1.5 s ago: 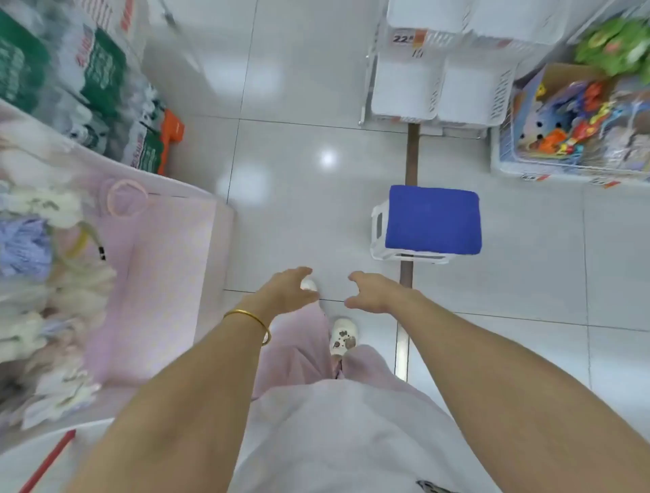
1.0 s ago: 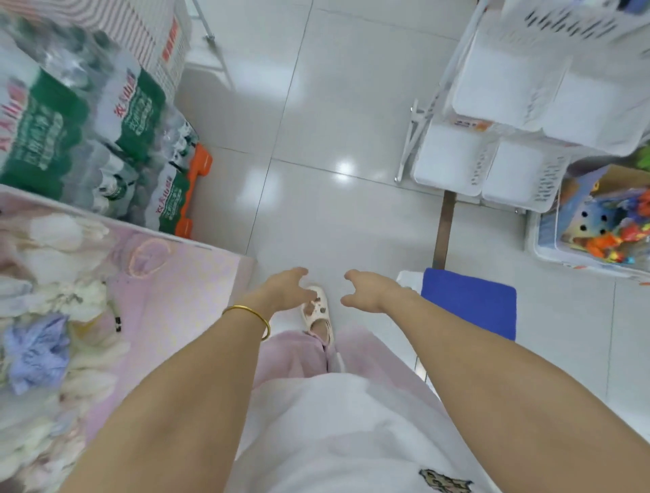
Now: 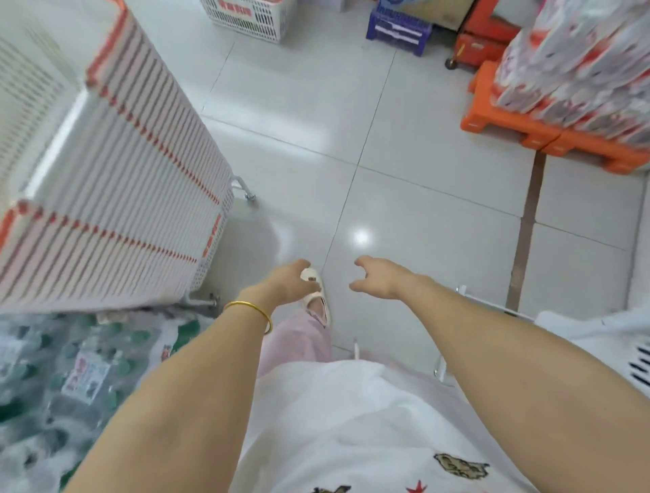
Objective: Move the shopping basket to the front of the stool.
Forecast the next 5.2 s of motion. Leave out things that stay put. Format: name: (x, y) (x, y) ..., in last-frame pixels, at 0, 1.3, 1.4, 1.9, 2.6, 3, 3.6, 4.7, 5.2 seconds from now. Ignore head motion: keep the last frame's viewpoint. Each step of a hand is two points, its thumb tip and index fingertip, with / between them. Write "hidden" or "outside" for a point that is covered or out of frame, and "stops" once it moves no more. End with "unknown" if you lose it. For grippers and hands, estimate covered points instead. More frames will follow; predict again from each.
white shopping basket with orange handles: (249, 14) (249, 14) (249, 14) (249, 14) (272, 16) outside (255, 11) outside outside
left hand: (316, 284)/(307, 262) outside outside outside outside outside outside outside outside
right hand: (351, 283)/(357, 259) outside outside outside outside outside outside outside outside

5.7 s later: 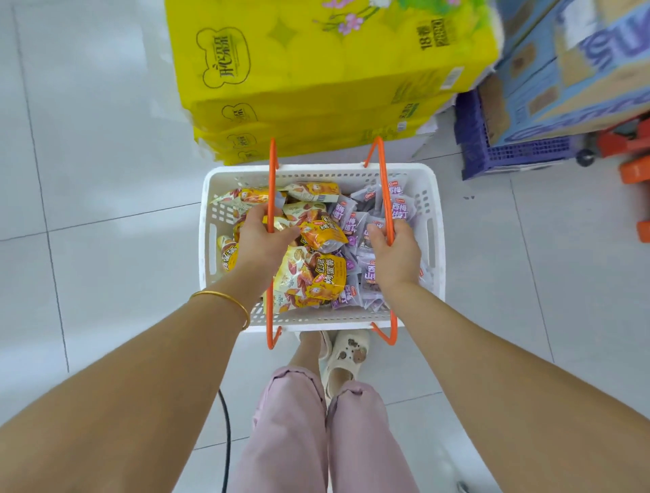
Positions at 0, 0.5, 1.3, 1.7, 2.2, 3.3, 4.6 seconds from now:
white shopping basket with orange handles: (323, 246) (449, 338) outside outside outside outside outside
left hand: (299, 223)/(283, 209) (455, 291)/(438, 257) outside outside outside outside outside
right hand: (374, 221)/(379, 233) (573, 342)/(572, 362) outside outside outside outside outside

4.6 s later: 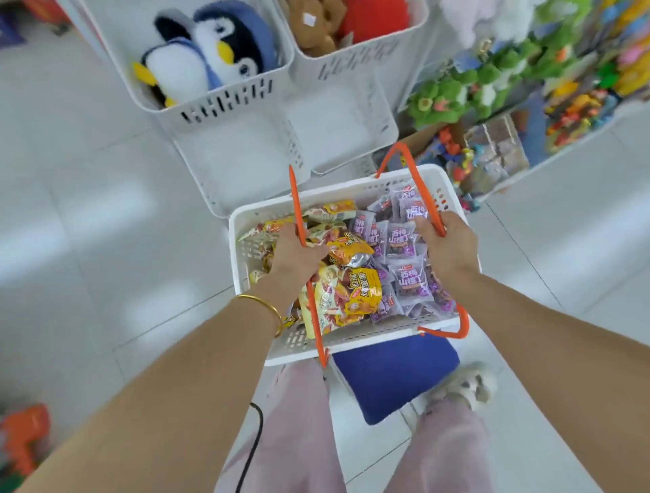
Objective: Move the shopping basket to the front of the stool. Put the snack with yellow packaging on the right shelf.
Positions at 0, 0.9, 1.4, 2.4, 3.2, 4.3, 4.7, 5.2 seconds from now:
white shopping basket with orange handles: (353, 262) (354, 288) (356, 289) (353, 287) (360, 292) stops
left hand: (326, 246)/(307, 236) (332, 288)/(321, 284) (336, 290)/(324, 287) (328, 292)/(320, 291) (286, 261)/(284, 253) (271, 316)/(261, 295) (311, 284)/(305, 266) (288, 280)/(280, 274)
right hand: (419, 213)/(426, 232) (398, 250)/(408, 262) (391, 252)/(400, 262) (392, 251)/(395, 259) (334, 242)/(329, 233) (317, 287)/(309, 263) (322, 293)/(313, 272) (324, 265)/(318, 253)

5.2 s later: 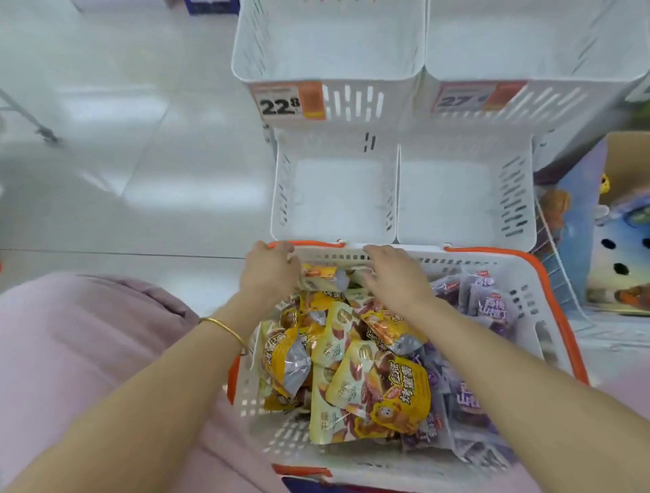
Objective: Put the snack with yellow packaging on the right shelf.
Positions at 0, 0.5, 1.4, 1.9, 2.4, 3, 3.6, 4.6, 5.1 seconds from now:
yellow snack pouch: (320, 278) (322, 289) (361, 260) (363, 264) (363, 267) (422, 226) (465, 195) (426, 197) (421, 220)
yellow snack pouch: (360, 276) (364, 281) (435, 251) (408, 266) (415, 262) (442, 226) (471, 199) (431, 208) (429, 237)
left hand: (291, 254)/(290, 244) (308, 286)/(304, 273) (357, 263)/(339, 216) (358, 263)/(344, 214) (375, 269)/(362, 225) (436, 226)/(406, 179) (438, 205)/(421, 171) (397, 214)/(395, 195) (398, 223)/(396, 202)
right hand: (364, 267)/(366, 248) (385, 284)/(377, 272) (459, 238)/(446, 238) (413, 258)/(421, 247) (424, 257)/(428, 240) (445, 230)/(448, 201) (457, 207)/(464, 184) (433, 225)/(431, 192) (424, 235)/(418, 213)

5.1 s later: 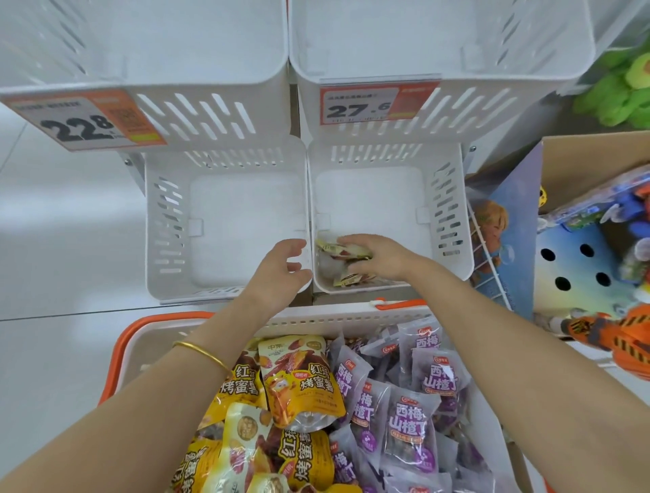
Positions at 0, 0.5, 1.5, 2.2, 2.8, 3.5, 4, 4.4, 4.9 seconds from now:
yellow snack pouch: (238, 384) (238, 384) (224, 373) (246, 326) (330, 296) (337, 212) (339, 216) (333, 218) (346, 216)
yellow snack pouch: (301, 382) (301, 382) (301, 387) (287, 339) (343, 315) (338, 226) (338, 231) (334, 234) (346, 234)
left hand: (307, 267)/(305, 237) (288, 273)/(288, 245) (232, 397)/(187, 347) (247, 398)/(246, 315) (328, 364)/(308, 258) (313, 268)/(296, 215) (319, 264)/(304, 215) (324, 264)/(306, 215) (265, 294)/(258, 239)
right hand: (348, 270)/(340, 240) (352, 266)/(338, 245) (285, 413)/(319, 377) (313, 348)/(314, 323) (359, 324)/(345, 247) (344, 227)/(338, 199) (355, 242)/(335, 203) (345, 243)/(326, 203) (328, 274)/(316, 227)

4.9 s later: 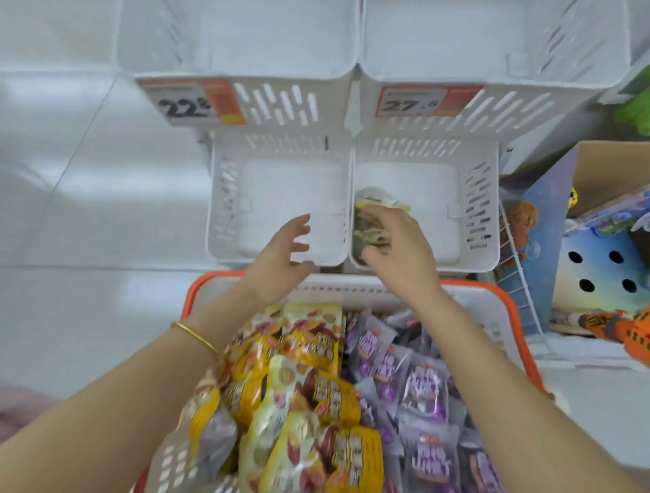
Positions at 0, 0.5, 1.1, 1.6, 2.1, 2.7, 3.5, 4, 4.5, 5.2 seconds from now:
yellow snack pouch: (210, 425) (210, 425) (224, 390) (331, 330) (407, 235) (414, 176) (389, 176) (382, 177) (381, 179) (382, 173)
yellow snack pouch: (307, 391) (293, 391) (334, 343) (363, 325) (428, 229) (423, 171) (399, 159) (392, 161) (387, 160) (385, 156)
left hand: (309, 261)/(307, 214) (226, 356)/(238, 349) (239, 361)/(229, 300) (333, 352)/(334, 284) (409, 273)/(382, 195) (359, 201)/(359, 163) (367, 190)/(374, 168) (353, 198)/(364, 179) (352, 198)/(362, 183) (354, 193)/(366, 170)
right hand: (366, 248)/(359, 207) (274, 390)/(294, 349) (325, 311)/(344, 308) (354, 292)/(342, 286) (414, 224)/(411, 209) (432, 185)/(432, 158) (403, 171)/(416, 146) (413, 162)/(413, 160) (407, 156)/(401, 146) (394, 150)/(406, 143)

